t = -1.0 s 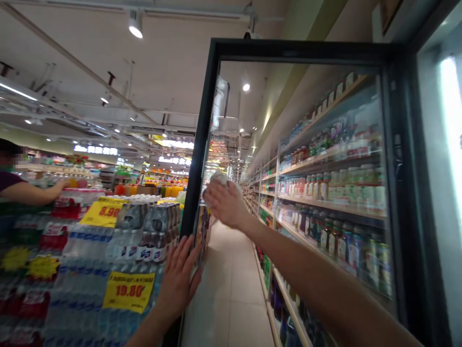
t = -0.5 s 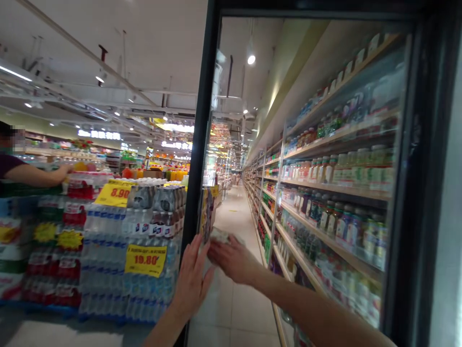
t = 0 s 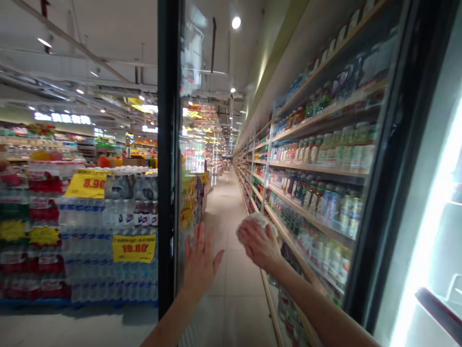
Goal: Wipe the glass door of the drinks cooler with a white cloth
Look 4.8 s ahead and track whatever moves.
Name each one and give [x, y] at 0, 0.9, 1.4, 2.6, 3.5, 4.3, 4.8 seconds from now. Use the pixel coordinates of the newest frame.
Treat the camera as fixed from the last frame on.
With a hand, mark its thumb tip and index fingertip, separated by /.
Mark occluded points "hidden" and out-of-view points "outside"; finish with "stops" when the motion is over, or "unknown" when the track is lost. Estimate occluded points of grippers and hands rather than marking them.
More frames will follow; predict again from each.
white cloth: [253, 228] [285, 226] [316, 227] [248, 209] [246, 219] [204, 156] [240, 168]
left hand: [221, 245]/[213, 225] [229, 245]/[211, 225] [229, 244]/[211, 224] [263, 222]/[268, 205] [258, 232]/[267, 217] [224, 171]/[223, 153] [247, 186]/[256, 168]
right hand: [251, 237]/[244, 224] [275, 234]/[273, 219] [298, 231]/[299, 216] [301, 207]/[305, 185] [310, 196]/[316, 178] [307, 181]/[316, 161] [307, 173]/[317, 153]

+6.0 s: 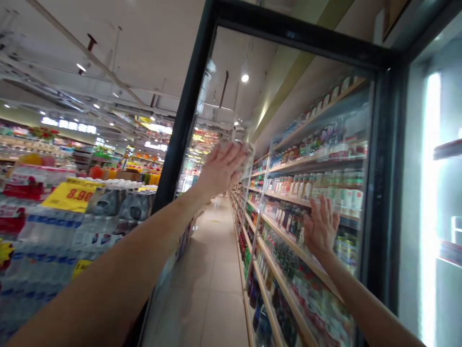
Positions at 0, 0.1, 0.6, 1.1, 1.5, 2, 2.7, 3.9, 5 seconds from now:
white cloth: [233, 157] [223, 149] [247, 168] [268, 224] [256, 214] [260, 214] [219, 166] [246, 222] [210, 175]
left hand: [243, 177]/[249, 158] [241, 168]/[241, 149] [254, 185]/[259, 167] [270, 233]/[280, 214] [261, 224]/[270, 206] [267, 232]/[278, 214] [240, 184]/[238, 162] [247, 236]/[260, 222] [220, 193]/[223, 174]

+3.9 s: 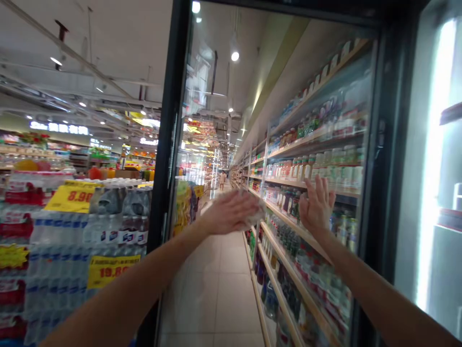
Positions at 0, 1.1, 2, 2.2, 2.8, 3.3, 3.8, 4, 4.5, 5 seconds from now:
white cloth: [243, 207] [202, 163] [208, 181] [239, 239] [248, 180] [242, 165] [329, 143] [248, 143] [264, 158] [246, 183]
left hand: [245, 220]/[258, 206] [215, 180]/[216, 160] [218, 197]/[220, 176] [238, 253]/[253, 242] [257, 197]/[263, 177] [217, 186]/[214, 163] stops

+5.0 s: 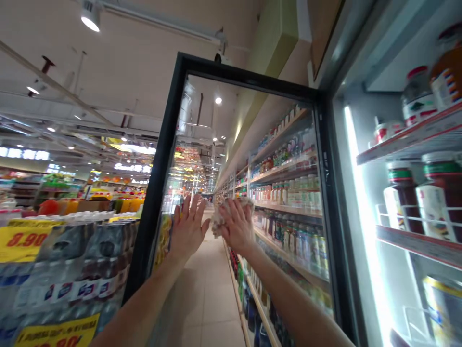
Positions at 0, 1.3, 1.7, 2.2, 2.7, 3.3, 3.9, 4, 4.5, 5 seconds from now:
white cloth: [232, 214] [287, 245] [314, 263] [317, 261] [302, 281] [292, 285] [271, 292] [247, 322] [246, 327] [251, 313]
left hand: [207, 218]/[205, 199] [204, 257]/[204, 237] stops
right hand: [229, 220]/[226, 204] [276, 249]/[282, 231] [300, 261]/[308, 245] [303, 258]/[313, 244] [288, 281]/[294, 262] [280, 292]/[287, 271] [262, 305]/[262, 280] [246, 334]/[239, 313] outside/[234, 325] [251, 329]/[241, 309]

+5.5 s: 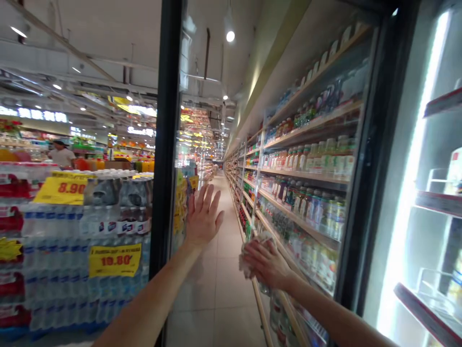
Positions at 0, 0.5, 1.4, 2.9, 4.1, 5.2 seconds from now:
white cloth: [256, 255] [252, 236] [335, 229] [261, 182] [286, 158] [251, 194]
left hand: [221, 211]/[220, 191] [221, 212]/[220, 192] [221, 212]/[220, 193] [218, 211]/[220, 193] [219, 212]/[220, 193] [259, 202]/[263, 188]
right hand: [256, 261]/[243, 251] [252, 242]/[240, 232] [325, 227]/[336, 214] [258, 189]/[251, 173] [273, 170]/[277, 151] [286, 185]/[291, 166]

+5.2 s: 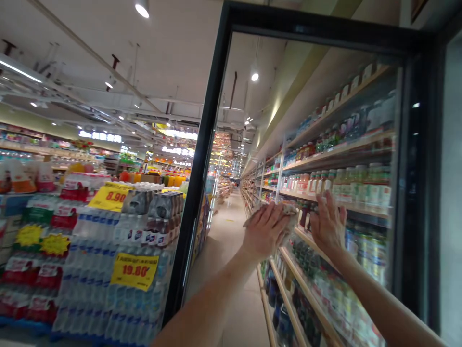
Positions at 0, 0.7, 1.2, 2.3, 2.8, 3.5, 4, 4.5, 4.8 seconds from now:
white cloth: [274, 219] [230, 192] [243, 245] [286, 246] [293, 240] [328, 285] [315, 333] [264, 332] [261, 252]
left hand: [282, 229]/[286, 214] [246, 208]/[248, 189] [246, 261]/[256, 245] [289, 263]/[301, 248] [303, 262]/[305, 244] [264, 270]/[258, 244] [260, 272]/[258, 248] [236, 281]/[244, 267] [199, 288]/[215, 273]
right hand: [312, 214]/[318, 195] [313, 216]/[313, 199] [314, 218]/[315, 200] [323, 222]/[327, 200] [301, 253]/[290, 235] [322, 301]/[316, 286] [317, 343]/[308, 331] [269, 337]/[257, 330] [260, 281]/[253, 266]

